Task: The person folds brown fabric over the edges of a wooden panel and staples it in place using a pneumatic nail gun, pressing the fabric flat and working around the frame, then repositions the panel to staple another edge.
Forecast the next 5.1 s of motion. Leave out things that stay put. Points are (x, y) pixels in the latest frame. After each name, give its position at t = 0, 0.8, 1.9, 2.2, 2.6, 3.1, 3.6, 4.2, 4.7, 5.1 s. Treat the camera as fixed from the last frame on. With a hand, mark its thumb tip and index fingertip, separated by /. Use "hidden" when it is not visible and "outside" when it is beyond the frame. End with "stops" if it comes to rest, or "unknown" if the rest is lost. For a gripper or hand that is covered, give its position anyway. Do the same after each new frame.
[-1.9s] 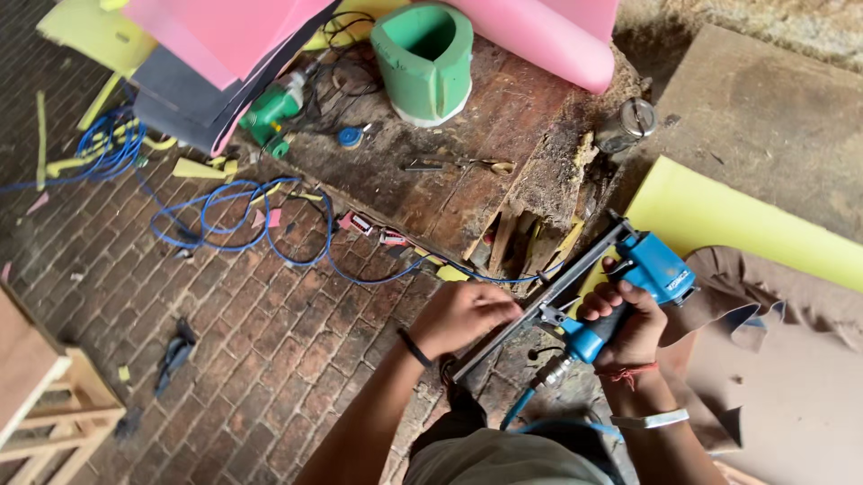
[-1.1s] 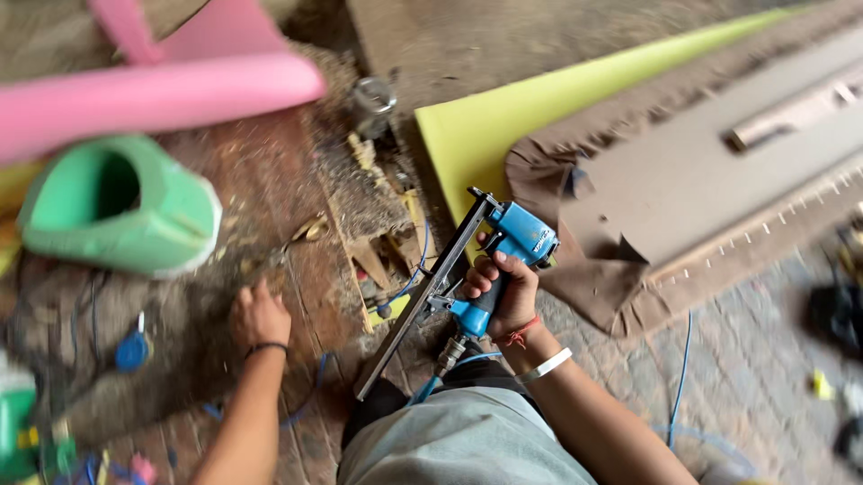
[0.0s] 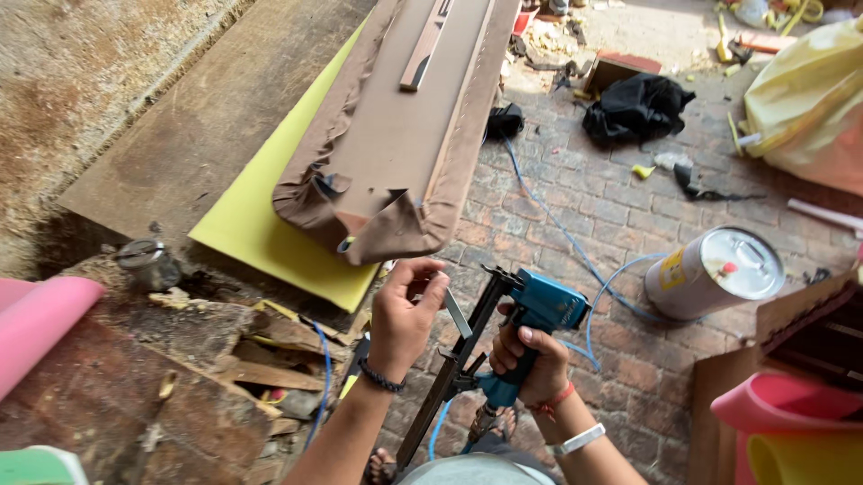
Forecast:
blue pneumatic staple gun: (533, 313) (647, 184) (397, 70) (387, 85) (379, 60) (443, 60) stops
wooden panel covered in brown fabric: (405, 115) (405, 115) (405, 115) (405, 115) (372, 106) (438, 116) (445, 115) (437, 117) (444, 121) (444, 119)
left hand: (444, 279)/(440, 269) (543, 181)/(566, 192) (366, 176)/(365, 175) (368, 251)/(364, 272) (346, 273)/(366, 256) (449, 253)/(453, 223) (373, 235)/(378, 205) (376, 225)/(360, 221) (365, 225)/(375, 213) (376, 214)/(358, 220)
right hand: (526, 331)/(501, 309) (645, 187)/(622, 172) (421, 89)/(392, 75) (409, 98)/(385, 88) (401, 85)/(389, 79) (412, 183)/(425, 201) (402, 201)/(422, 197) (384, 201)/(393, 208) (408, 194)/(405, 197) (407, 202)/(406, 208)

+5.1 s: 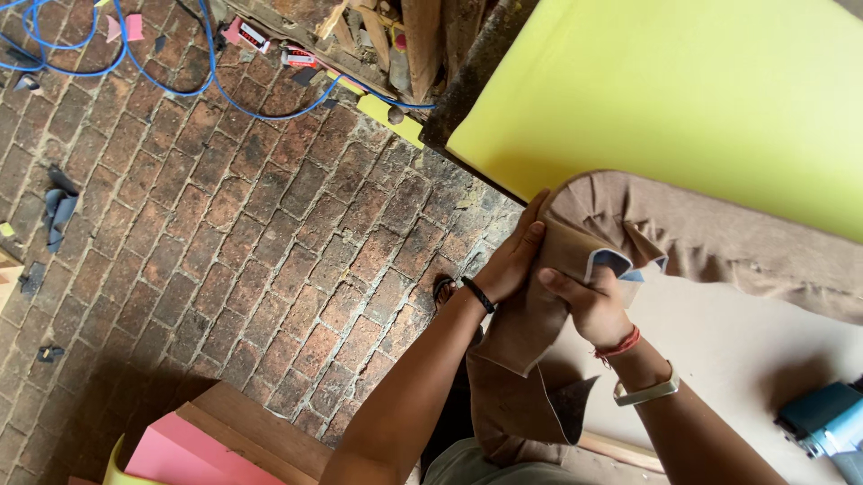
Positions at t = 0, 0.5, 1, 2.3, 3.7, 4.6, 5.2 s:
blue pneumatic staple gun: (828, 423) (828, 423) outside (633, 227) (673, 327) stops
wooden panel covered in brown fabric: (715, 350) (709, 347) (703, 347) (745, 341) (702, 297) (670, 262) (670, 261)
left hand: (539, 221)/(546, 188) (549, 229)/(535, 189) (608, 271)/(591, 214) (615, 290)/(612, 236) (487, 286)/(516, 288) (484, 302)/(470, 264) (482, 326)/(465, 289)
right hand: (546, 273)/(542, 266) (578, 259)/(576, 276) (790, 365)/(784, 355) (646, 254)/(668, 248) (483, 323)/(504, 290) (508, 320)/(510, 323) (538, 319)/(557, 338)

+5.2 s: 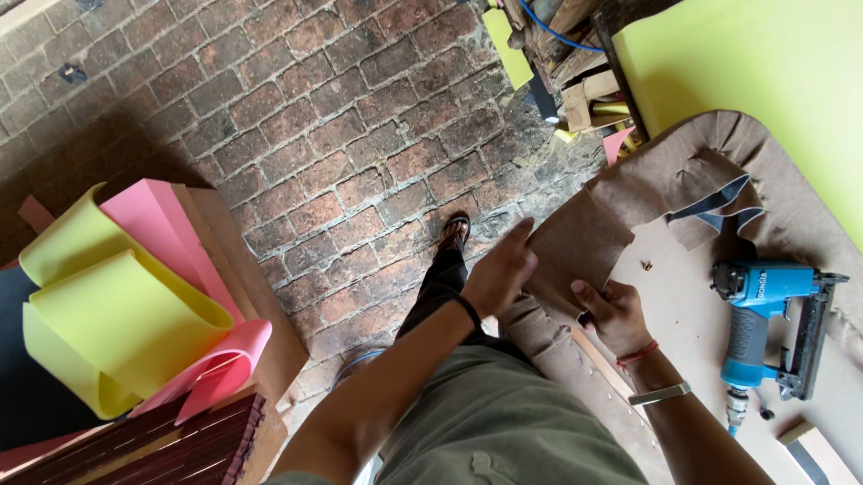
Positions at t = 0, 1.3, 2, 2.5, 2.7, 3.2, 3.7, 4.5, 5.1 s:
blue pneumatic staple gun: (762, 307) (617, 261) (710, 289) (718, 330) (718, 330) (718, 330) (718, 330) (596, 292) (599, 283)
wooden panel covered in brown fabric: (694, 310) (737, 344) (701, 350) (724, 364) (719, 365) (716, 358) (719, 353) stops
left hand: (534, 258)/(530, 223) (605, 320)/(589, 264) (547, 286)/(554, 265) (532, 264)/(540, 251) (533, 270)/(536, 251) (528, 292)/(532, 274) (560, 311)/(558, 269) (591, 326)/(582, 291) (589, 320)/(583, 284)
right hand: (579, 283)/(583, 307) (627, 283)/(650, 279) (698, 309)/(735, 282) (548, 285)/(561, 279) (561, 274)/(565, 268) (561, 298)/(563, 291) (582, 298)/(575, 293) (603, 306)/(616, 293) (601, 299)/(618, 290)

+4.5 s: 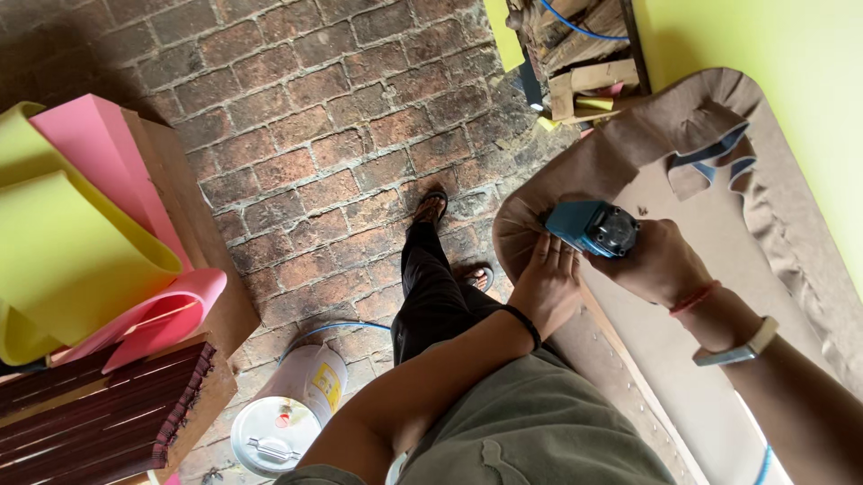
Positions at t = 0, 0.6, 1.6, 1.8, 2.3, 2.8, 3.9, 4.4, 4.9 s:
blue pneumatic staple gun: (596, 229) (596, 225) (731, 315) (731, 315) (731, 315) (731, 315) (751, 287) (723, 197) (724, 232)
wooden panel covered in brown fabric: (701, 303) (697, 305) (687, 314) (677, 312) (691, 293) (672, 312) (698, 327) (700, 321) (690, 318)
left hand: (573, 282)/(567, 248) (572, 276)/(568, 242) (594, 159)/(619, 190) (616, 155)/(638, 179) (634, 166)/(644, 132) (620, 153)/(620, 183) (645, 267)/(653, 200) (646, 271)/(656, 203) (645, 275)/(660, 205)
right hand: (592, 256)/(604, 245) (589, 250)/(605, 244) (638, 176)/(625, 186) (652, 188)/(638, 186) (655, 197)/(629, 206) (648, 202)/(633, 232) (698, 300)/(740, 285) (686, 217)/(707, 221) (685, 248)/(707, 240)

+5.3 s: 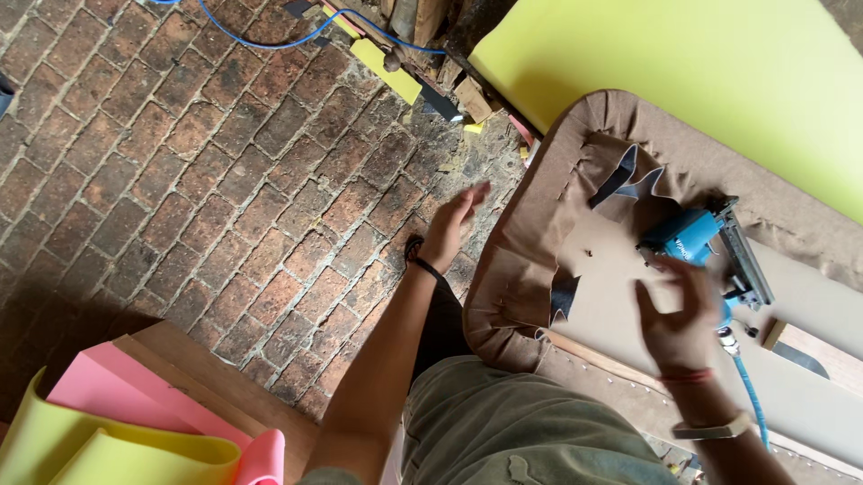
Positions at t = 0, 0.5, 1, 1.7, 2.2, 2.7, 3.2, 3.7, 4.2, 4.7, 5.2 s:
blue pneumatic staple gun: (696, 245) (696, 245) (696, 245) (696, 245) (696, 245) (696, 245) (691, 233) (619, 212) (604, 239) (675, 240) (675, 240)
wooden panel covered in brown fabric: (667, 290) (655, 277) (651, 277) (647, 280) (640, 281) (650, 280) (672, 291) (671, 296) (670, 299) (655, 290) (647, 280)
left hand: (465, 193)/(486, 188) (501, 197)/(527, 207) (492, 183)/(496, 153) (520, 217)/(513, 177) (494, 205)/(508, 203) (561, 257)/(553, 203) (585, 284)/(564, 220) (589, 295)/(570, 225) (586, 309)/(573, 243) (527, 242)/(539, 228) (491, 216)/(517, 216)
right hand: (633, 282)/(657, 257) (544, 244)/(555, 269) (549, 250)/(568, 274) (558, 238)/(548, 245) (564, 238)/(560, 259) (566, 244)/(555, 246) (665, 263)/(717, 231) (609, 235)/(626, 209) (599, 258)/(612, 236) (625, 269)/(655, 241) (550, 268)/(545, 262)

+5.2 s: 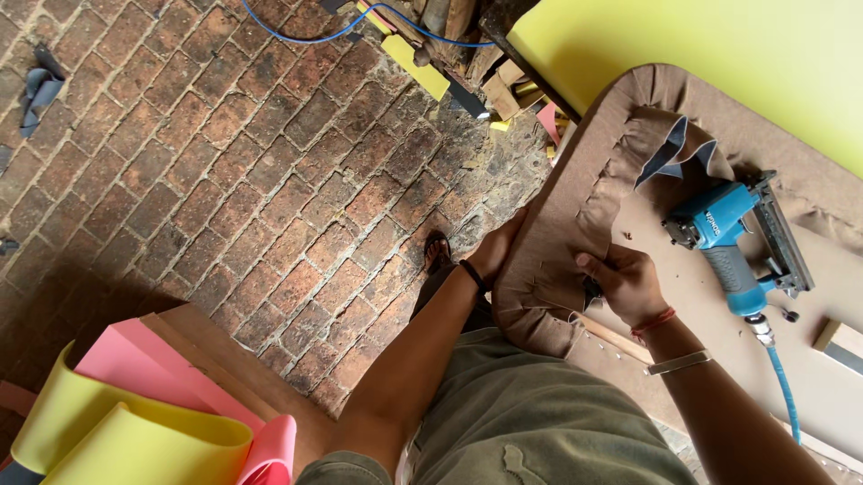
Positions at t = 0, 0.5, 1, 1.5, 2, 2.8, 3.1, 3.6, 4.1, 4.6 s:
blue pneumatic staple gun: (723, 232) (723, 232) (718, 222) (630, 235) (615, 260) (669, 259) (720, 259) (717, 274) (715, 271) (718, 266)
wooden panel covered in brown fabric: (688, 276) (690, 279) (687, 280) (701, 284) (706, 281) (704, 281) (719, 286) (732, 305) (745, 316) (720, 316)
left hand: (521, 204)/(547, 207) (589, 305)/(574, 234) (607, 334)/(595, 255) (615, 337)/(598, 254) (617, 335)/(597, 262) (610, 338)/(610, 263) (507, 233)/(501, 210) (593, 130)/(565, 129) (538, 188)/(562, 208) (489, 253)/(522, 267)
right hand: (581, 260)/(576, 255) (593, 268)/(585, 261) (685, 255)/(738, 216) (627, 265)/(646, 262) (618, 284)/(624, 273) (647, 284)/(667, 270) (683, 284)/(705, 281) (686, 301)/(706, 313) (688, 302)/(714, 309) (682, 290)/(712, 307)

